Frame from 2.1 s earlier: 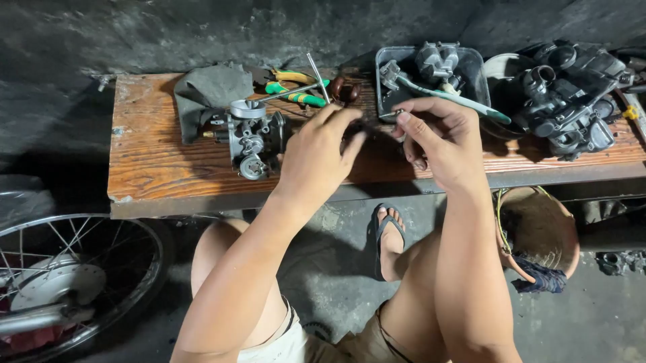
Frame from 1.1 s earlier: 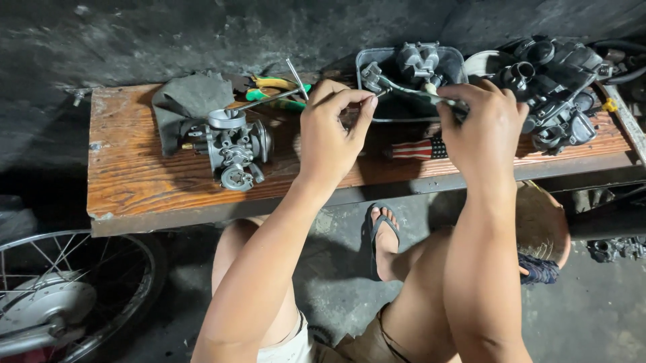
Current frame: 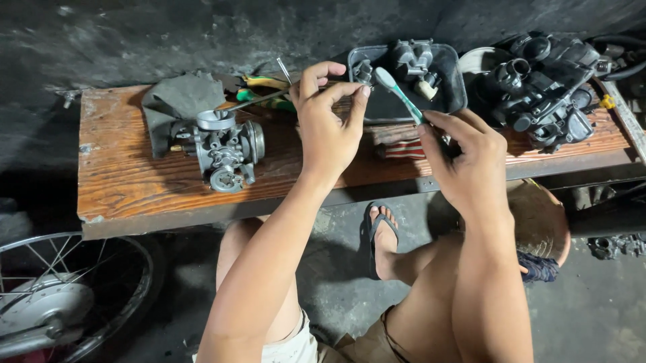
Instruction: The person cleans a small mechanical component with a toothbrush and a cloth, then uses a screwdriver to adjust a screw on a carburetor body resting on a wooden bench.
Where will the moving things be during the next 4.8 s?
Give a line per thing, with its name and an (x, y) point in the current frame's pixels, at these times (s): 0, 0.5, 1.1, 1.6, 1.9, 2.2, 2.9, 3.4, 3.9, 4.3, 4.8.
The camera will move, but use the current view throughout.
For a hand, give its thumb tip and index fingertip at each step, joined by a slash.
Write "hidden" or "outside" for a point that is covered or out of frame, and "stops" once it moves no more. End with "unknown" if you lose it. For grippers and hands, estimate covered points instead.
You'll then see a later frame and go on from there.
green and white toothbrush: (410, 106) (410, 96) (405, 109) (416, 100) (410, 101) (417, 99) (413, 105) (417, 103) (413, 105) (427, 100) (424, 95)
left hand: (365, 89)/(366, 90) (370, 86)/(369, 86) (369, 86)/(367, 84) (369, 86)/(370, 83) (369, 86)/(368, 81) (368, 84)/(368, 80) (365, 82)/(360, 82) (361, 81)/(355, 82) (360, 83)/(354, 84) (362, 84)/(360, 79) (362, 93)/(362, 85)
right hand: (423, 126)/(422, 116) (420, 118)/(419, 106) (415, 125)/(414, 119) (425, 118)/(426, 110) (419, 119)/(419, 112) (426, 118)/(426, 111) (424, 120)/(425, 118) (426, 118)/(428, 115) (422, 120)/(426, 115) (435, 117)/(440, 106) (417, 96)/(418, 82)

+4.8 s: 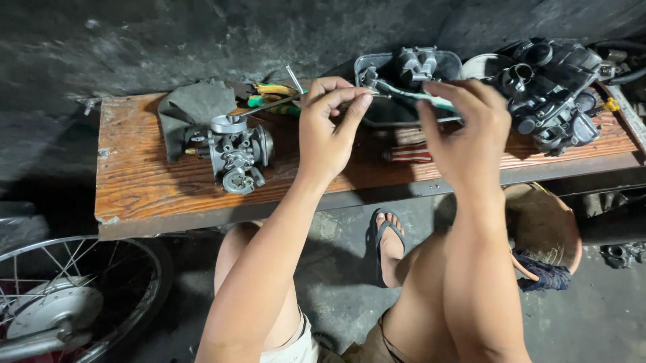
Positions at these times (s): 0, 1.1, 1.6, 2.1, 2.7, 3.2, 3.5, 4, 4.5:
small metal needle screw: (381, 96) (272, 107) (197, 108) (191, 103) (183, 98) (155, 105) (166, 104) hidden hidden
green and white toothbrush: (429, 99) (409, 111) stops
grey cloth: (193, 110) (175, 106) (134, 104) (210, 104) (151, 110) (149, 81) (172, 97) (190, 112) (186, 120)
left hand: (369, 98)/(369, 91) (165, 108)/(146, 99) (135, 123)/(127, 116) (184, 117)/(183, 108) (104, 114)/(92, 89) (141, 111)/(146, 99) (149, 111)/(153, 100) (150, 110)/(157, 104) (139, 113)/(167, 134)
right hand: (423, 100)/(423, 87) (282, 109)/(288, 93) (201, 111)/(208, 99) (199, 107)/(208, 105) (196, 95)/(200, 88) (173, 111)/(173, 99) (169, 112)/(164, 79) (187, 115)/(183, 92) (169, 122)/(173, 104)

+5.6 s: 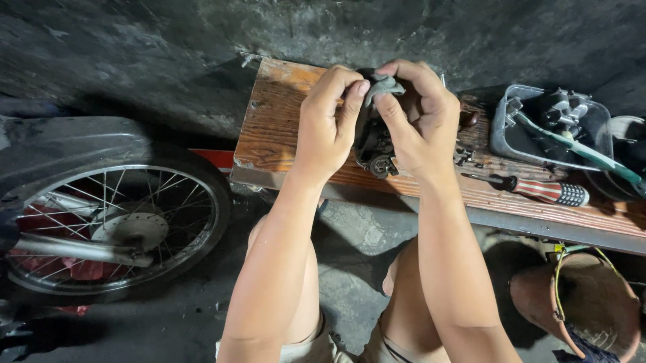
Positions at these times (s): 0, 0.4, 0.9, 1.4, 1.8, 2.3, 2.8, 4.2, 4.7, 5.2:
small metal needle screw: hidden hidden hidden hidden hidden hidden hidden (473, 97) (516, 129) (502, 151)
grey cloth: (380, 93) (377, 90) (382, 90) (385, 87) (381, 86) (378, 106) (379, 101) (342, 116) stops
left hand: (363, 85)/(364, 95) (361, 87)/(365, 85) (368, 90)/(373, 78) (355, 88)/(367, 75) (363, 87)/(367, 77) (356, 84)/(345, 116) (355, 84)/(358, 100) (458, 139)/(455, 122) (430, 175)/(439, 171) (500, 154)/(502, 149)
right hand: (381, 90)/(381, 73) (394, 87)/(382, 70) (390, 86)/(387, 71) (381, 90)/(389, 65) (383, 84)/(389, 69) (376, 109)/(372, 95) (369, 98)/(373, 90) (490, 100)/(485, 92) (536, 129)/(525, 128) (522, 149)/(513, 148)

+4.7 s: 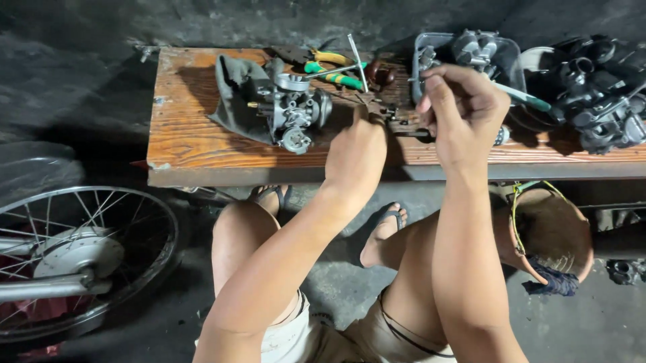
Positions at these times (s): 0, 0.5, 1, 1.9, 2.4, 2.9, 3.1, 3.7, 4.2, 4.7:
small metal needle screw: (416, 79) (414, 104) (405, 106) (382, 110) (381, 110) (297, 126) (290, 127) (360, 119) (363, 143) (330, 151)
small coil spring: hidden (406, 105) (396, 106) (390, 109) (383, 110) (298, 126) (291, 127) (362, 119) (366, 143) (333, 151)
silver carburetor body: (296, 111) (296, 111) (296, 111) (296, 111) (296, 111) (296, 111) (296, 111) (296, 111) (303, 134) (302, 123)
left hand: (361, 143)/(369, 137) (401, 107)/(402, 102) (389, 105)/(394, 100) (388, 112)/(384, 95) (373, 113)/(376, 107) (294, 131)/(286, 125) (287, 134)/(279, 130) (349, 148)/(329, 94) (330, 156)/(324, 123) (330, 152)/(319, 137)
right hand: (433, 76)/(424, 77) (430, 99)/(423, 99) (421, 98)/(414, 98) (395, 111)/(388, 102) (381, 112)/(376, 103) (305, 127)/(304, 120) (298, 129)/(296, 122) (373, 119)/(368, 112) (377, 137)/(370, 139) (341, 150)/(338, 144)

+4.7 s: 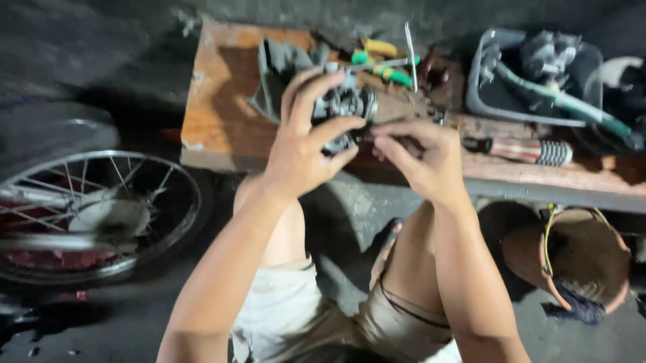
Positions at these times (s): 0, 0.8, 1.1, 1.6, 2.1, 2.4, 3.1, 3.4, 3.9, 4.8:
small metal needle screw: (365, 138) (349, 137) (348, 134) (352, 133) (350, 133) (353, 132) (350, 135) stops
small coil spring: (368, 138) (354, 137) stops
screwdriver with stars-and-stripes handle: (517, 149) (517, 149) (517, 149) (517, 149) (517, 149) (517, 149) (517, 149) (517, 149) (517, 149) (461, 123)
left hand: (364, 140)/(357, 122) (358, 137)/(337, 133) (358, 135)/(346, 132) (366, 140)/(354, 130) (361, 133)/(348, 134) (362, 133)/(352, 133) (360, 135)/(354, 132) stops
right hand: (378, 138)/(374, 132) (364, 139)/(361, 130) (360, 137)/(362, 127) (361, 136)/(363, 130) (386, 121)/(383, 118) (399, 144)/(391, 140) (368, 142)/(364, 135) (371, 141)/(365, 136) (466, 131)/(461, 125) (480, 125)/(496, 115)

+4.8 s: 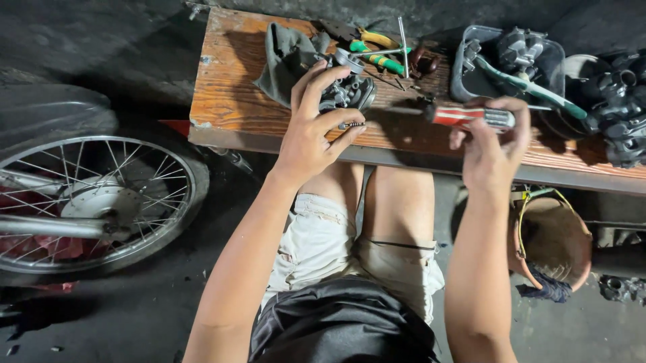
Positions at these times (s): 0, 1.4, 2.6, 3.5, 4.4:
small metal needle screw: (352, 124) (352, 125) (346, 127) hidden (349, 148)
small coil spring: (356, 124) (355, 125) (348, 127) hidden (351, 148)
screwdriver with stars-and-stripes handle: (459, 116) (437, 120) (406, 143) (417, 135) (431, 128)
left hand: (367, 125)/(362, 122) (367, 125)/(361, 123) (363, 125)/(359, 125) (334, 139)/(321, 134) (352, 151)/(356, 142)
right hand: (476, 118)/(490, 110) (454, 120)/(467, 108) (449, 108)/(446, 114) (470, 96)/(468, 102) (487, 94)/(483, 100)

